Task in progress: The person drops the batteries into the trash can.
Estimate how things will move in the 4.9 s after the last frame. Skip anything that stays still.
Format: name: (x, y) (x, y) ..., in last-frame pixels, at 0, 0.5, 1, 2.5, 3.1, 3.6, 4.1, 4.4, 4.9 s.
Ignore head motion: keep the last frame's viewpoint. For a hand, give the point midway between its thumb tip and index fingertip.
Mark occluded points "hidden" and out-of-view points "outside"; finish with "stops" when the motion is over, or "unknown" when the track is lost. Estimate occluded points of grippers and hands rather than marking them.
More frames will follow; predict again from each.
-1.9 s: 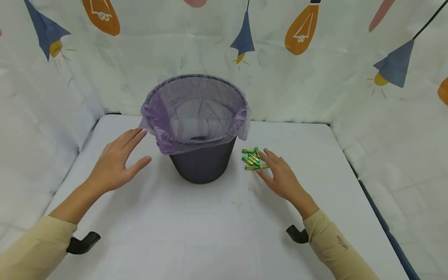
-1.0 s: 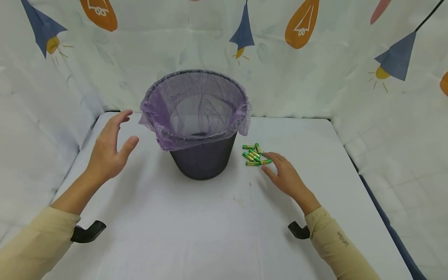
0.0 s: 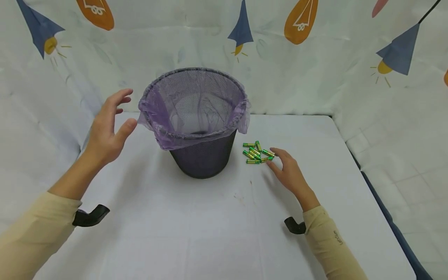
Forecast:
green and gold battery: (267, 159) (267, 159) (267, 159) (266, 158) (266, 166) (270, 186) stops
left hand: (123, 103) (131, 101) (139, 99) (143, 102) stops

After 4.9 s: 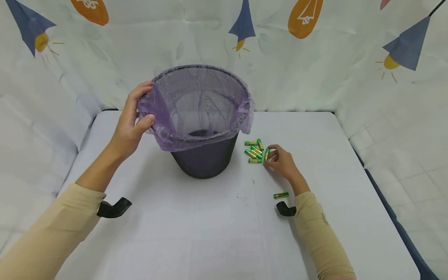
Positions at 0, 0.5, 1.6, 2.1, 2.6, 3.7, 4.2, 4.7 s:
green and gold battery: (267, 154) (266, 147) (261, 117) (256, 111) (248, 108) hidden hidden hidden
right hand: (261, 155) (259, 148) (255, 119) (250, 113) (242, 110) (242, 110) (253, 115) (262, 123)

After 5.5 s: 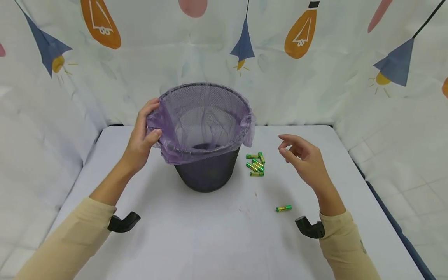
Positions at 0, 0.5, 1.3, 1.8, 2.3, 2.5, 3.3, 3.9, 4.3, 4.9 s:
green and gold battery: (283, 208) (283, 208) (283, 208) (283, 208) (283, 208) (283, 208) (285, 216) (285, 201) (279, 204) (279, 192)
left hand: (151, 116) (150, 117) (149, 120) (149, 122) (148, 123) (148, 124) (147, 126) (148, 123) stops
right hand: (275, 145) (280, 154) (285, 166) (289, 175) (291, 185) (290, 190) (280, 218) (275, 206) (269, 209) (271, 196)

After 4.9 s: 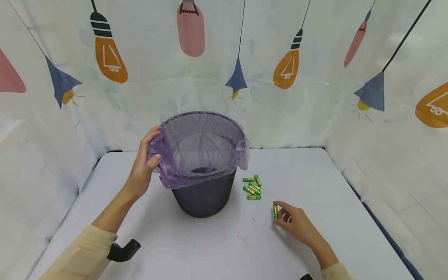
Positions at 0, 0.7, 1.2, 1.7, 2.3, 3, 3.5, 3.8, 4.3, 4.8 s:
green and gold battery: (275, 212) (273, 177) (267, 161) (260, 153) (254, 149) (250, 148) (247, 146) (246, 145) hidden hidden
right hand: (268, 215) (266, 181) (261, 163) (254, 156) (247, 151) (244, 150) (241, 148) (240, 147) (249, 145) (253, 155)

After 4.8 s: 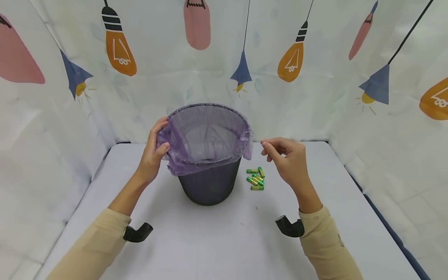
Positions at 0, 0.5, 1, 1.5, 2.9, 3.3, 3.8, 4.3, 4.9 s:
right hand: (257, 145) (267, 149) (267, 152) (267, 157) (267, 164) (268, 164) (265, 166) (263, 170) (262, 173)

